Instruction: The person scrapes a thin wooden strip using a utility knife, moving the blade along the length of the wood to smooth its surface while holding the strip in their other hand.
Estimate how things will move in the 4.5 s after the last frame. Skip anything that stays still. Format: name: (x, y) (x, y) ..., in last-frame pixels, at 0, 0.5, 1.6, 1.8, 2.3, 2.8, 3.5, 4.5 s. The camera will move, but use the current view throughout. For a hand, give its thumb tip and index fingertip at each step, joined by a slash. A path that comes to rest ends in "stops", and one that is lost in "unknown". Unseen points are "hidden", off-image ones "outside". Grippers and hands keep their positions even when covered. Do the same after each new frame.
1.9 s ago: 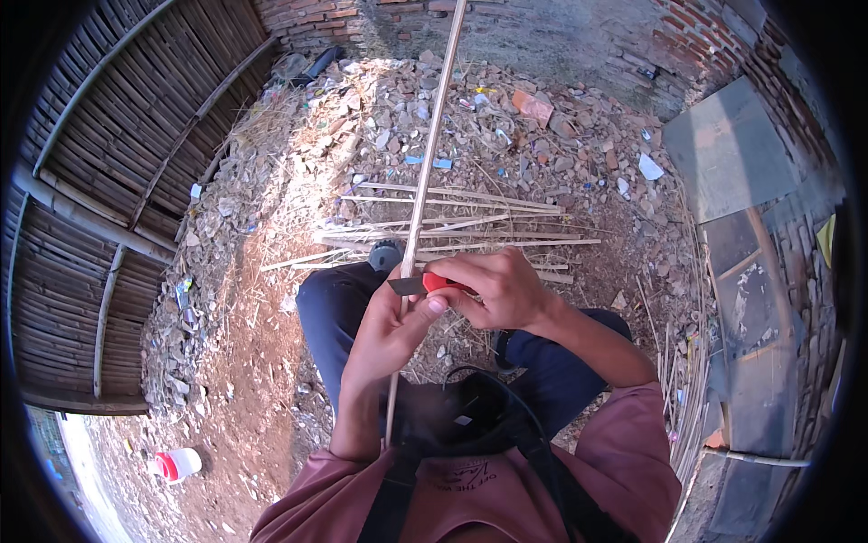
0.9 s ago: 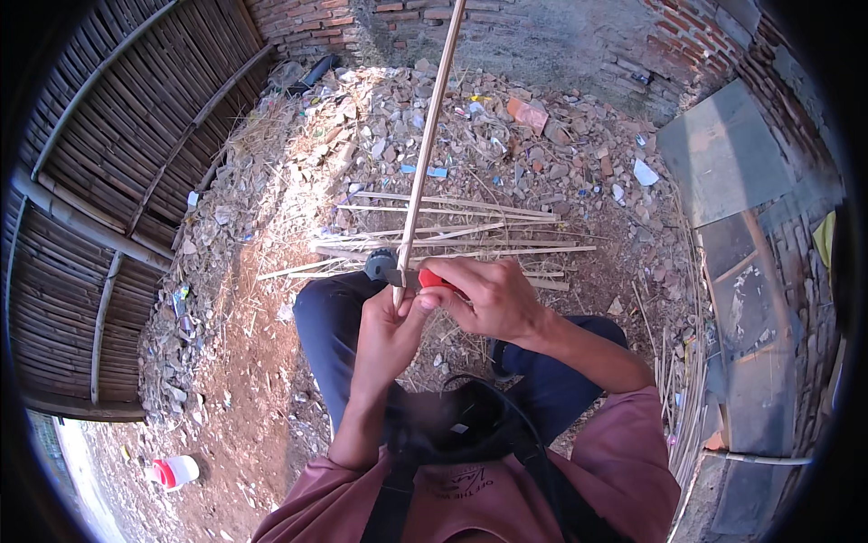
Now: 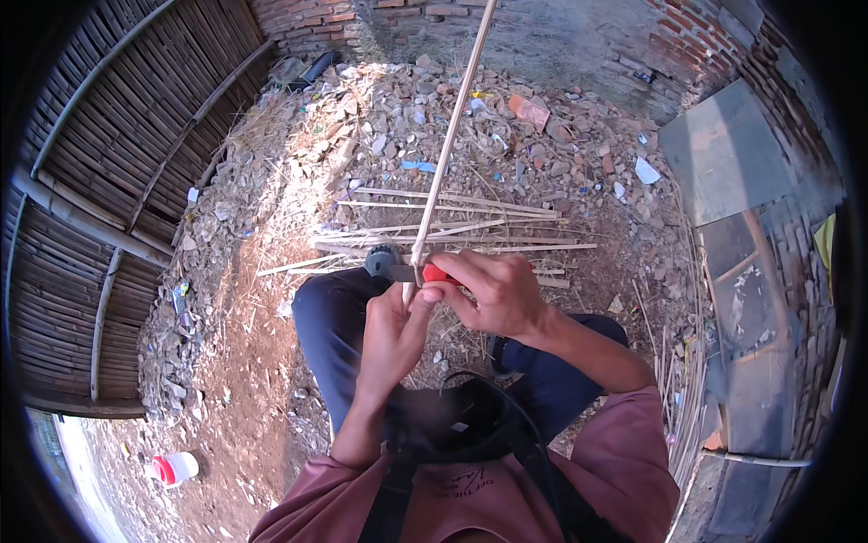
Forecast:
long thin wooden strip: (437, 179) (439, 167) (482, 209) (452, 200) (424, 181) (425, 182) (426, 176) (433, 176)
red utility knife: (433, 273) (439, 262) (563, 129) (555, 145) (446, 251) (427, 282) (425, 275) (428, 272)
left hand: (435, 286)/(436, 299) (437, 283)/(432, 294) (430, 344)/(416, 355) (419, 329)/(400, 339) (423, 298)/(403, 303) (426, 298)/(415, 288) (426, 284)/(413, 286) (424, 283)/(406, 306)
right hand: (428, 291)/(434, 267) (435, 271)/(442, 250) (564, 132)/(564, 132) (551, 148)/(551, 145) (442, 266)/(445, 248) (422, 302)/(425, 282) (422, 290)/(422, 270) (421, 287)/(426, 267)

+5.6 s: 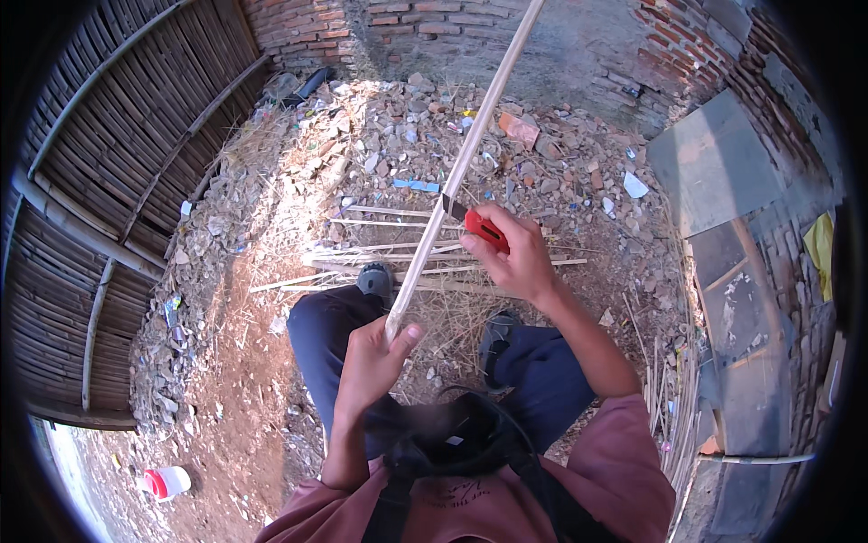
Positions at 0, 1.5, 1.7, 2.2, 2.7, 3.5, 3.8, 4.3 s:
long thin wooden strip: (448, 194) (473, 190) (479, 209) (475, 208) (491, 235) (458, 198) (449, 196) (449, 196)
red utility knife: (480, 225) (477, 244) (622, 127) (527, 198) (538, 198) (458, 274) (438, 309) (438, 304)
left hand: (419, 326)/(403, 347) (445, 285)/(432, 303) (427, 326)/(411, 344) (424, 324)/(414, 343) (430, 357)/(422, 336) (435, 329)/(415, 311) (444, 333)/(416, 303) (441, 323)/(413, 302)
right hand: (463, 238)/(472, 224) (470, 238)/(483, 227) (606, 136)/(599, 140) (512, 191)/(501, 172) (513, 192)/(502, 195) (448, 286)/(455, 272) (431, 325)/(437, 304) (432, 319)/(435, 301)

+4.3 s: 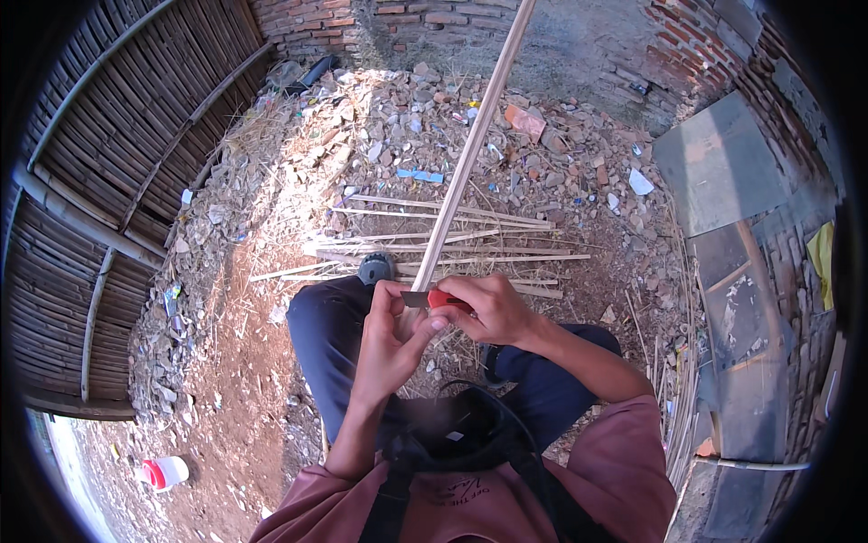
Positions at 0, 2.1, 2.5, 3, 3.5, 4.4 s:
long thin wooden strip: (456, 187) (450, 181) (461, 196) (445, 220) (477, 213) (455, 185)
red utility knife: (441, 299) (439, 279) (499, 192) (566, 199) (521, 206) (451, 282)
left hand: (444, 318)/(416, 296) (435, 299)/(413, 313) (422, 328)/(405, 345) (390, 342)/(383, 358) (399, 336)/(400, 365) (429, 329)/(412, 329)
right hand: (434, 313)/(438, 295) (435, 292)/(442, 277) (493, 191)/(498, 187) (560, 164)/(543, 175) (500, 200)/(481, 193) (441, 298)/(440, 278)

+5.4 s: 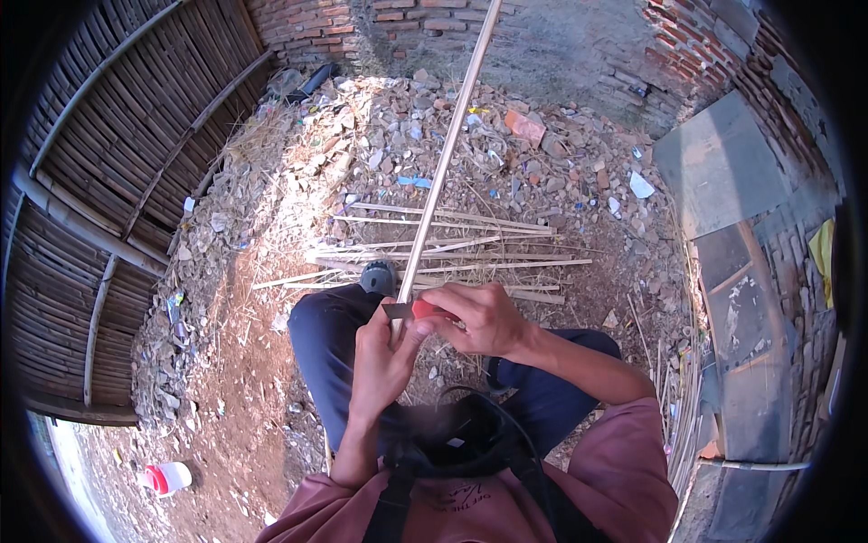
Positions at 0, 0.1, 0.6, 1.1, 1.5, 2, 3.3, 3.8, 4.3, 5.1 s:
long thin wooden strip: (434, 194) (434, 194) (434, 193) (427, 192) (429, 194) (444, 194) (453, 216) (454, 252) (424, 214) (293, 245)
red utility knife: (423, 310) (423, 309) (435, 278) (426, 305) (426, 303) (431, 292) (487, 214) (571, 181) (549, 196) (482, 292)
left hand: (429, 321)/(419, 320) (430, 319)/(421, 321) (424, 306)/(411, 318) (431, 316)/(421, 306) (433, 311)/(420, 310) (432, 302)/(415, 294) (418, 339)/(394, 352) (395, 376)/(379, 390) (399, 328)/(380, 345) (319, 322)/(319, 330)
right hand: (424, 322)/(424, 301) (425, 320)/(423, 300) (430, 298)/(434, 272) (427, 318)/(424, 296) (423, 318)/(426, 295) (421, 310)/(434, 290) (472, 223)/(478, 213) (580, 154)/(556, 158) (564, 165)/(539, 166) (491, 300)/(493, 303)

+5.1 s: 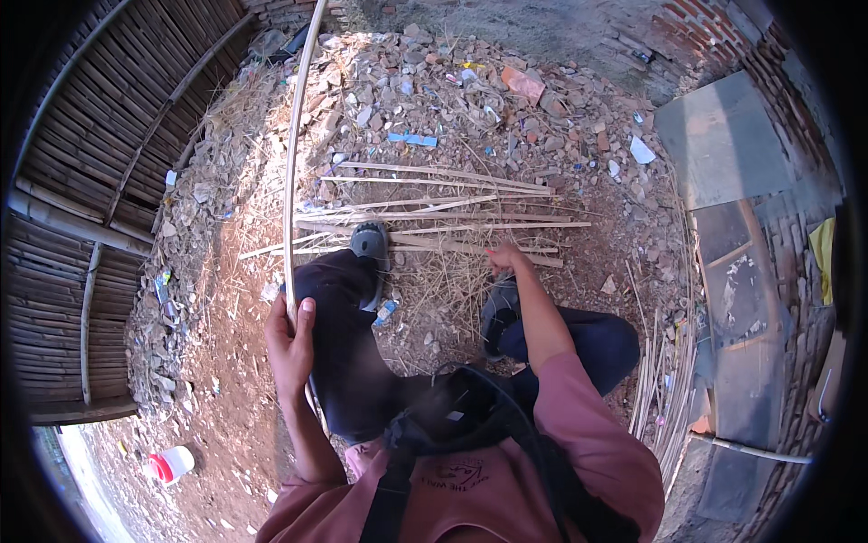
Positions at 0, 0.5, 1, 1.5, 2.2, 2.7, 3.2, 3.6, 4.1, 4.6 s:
long thin wooden strip: (289, 204) (286, 187) (289, 182) (296, 162) (346, 143) (357, 161) (434, 169) (430, 169) (429, 173) (361, 163)
red utility knife: (491, 252) (488, 294) (479, 298) (479, 291) (518, 171) (482, 225) (511, 215) (507, 221) (499, 214) (417, 166)
small black knife end cap: hidden hidden hidden hidden hidden (452, 220) (486, 189) (512, 191) (618, 155) (448, 240)
left hand: (318, 289)/(319, 297) (313, 294)/(311, 306) (315, 298)/(304, 319) (322, 297)/(312, 315) (363, 252)/(343, 266) (417, 250)/(386, 248) (471, 278)/(435, 258) (473, 278)/(437, 262) (466, 282)/(429, 267) (419, 242)/(382, 239)
right hand: (500, 261)/(502, 265) (483, 301)/(484, 297) (481, 304)/(479, 296) (471, 299)/(479, 293) (491, 169)/(489, 158) (461, 215)/(446, 205) (501, 188)/(485, 186) (526, 186)/(503, 167) (626, 162)/(614, 147) (452, 245)/(447, 221)

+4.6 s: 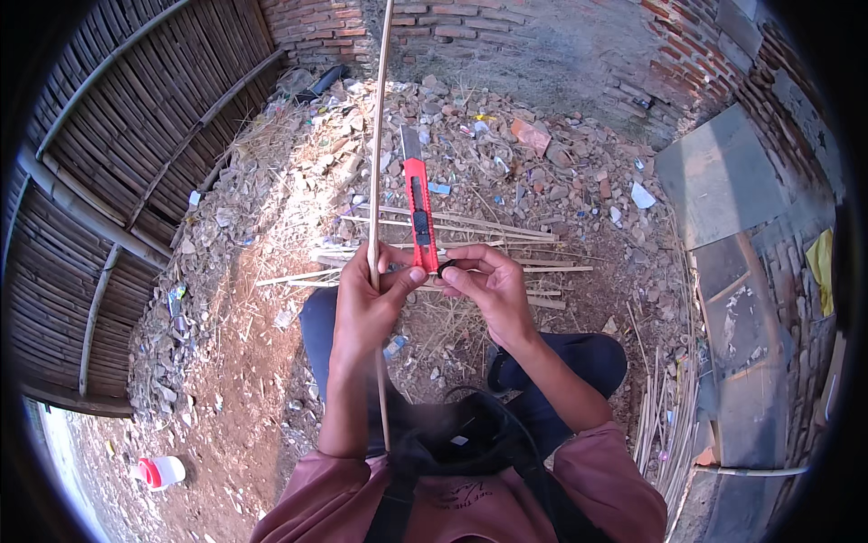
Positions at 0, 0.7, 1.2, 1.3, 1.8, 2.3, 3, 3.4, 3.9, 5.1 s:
long thin wooden strip: (374, 204) (371, 205) (369, 211) (368, 211) (369, 212) (372, 213) (361, 213) (368, 227) stops
red utility knife: (419, 206) (406, 211) (398, 219) (398, 220) (396, 219) (400, 223) (391, 223) (391, 230) stops
left hand: (421, 269)/(391, 266) (425, 272)/(387, 271) (426, 277)/(386, 271) (424, 276)/(383, 270) (424, 274)/(382, 270) (426, 277)/(384, 271) (425, 277)/(379, 270) (428, 286)/(386, 270) stops
right hand: (448, 273)/(444, 254) (449, 279)/(457, 266) (445, 284)/(449, 269) (444, 282)/(448, 267) (446, 281)/(443, 257) (447, 281)/(454, 263) (449, 281)/(450, 265) (449, 282)/(448, 264) (451, 275)/(452, 261) (443, 286)/(444, 275)

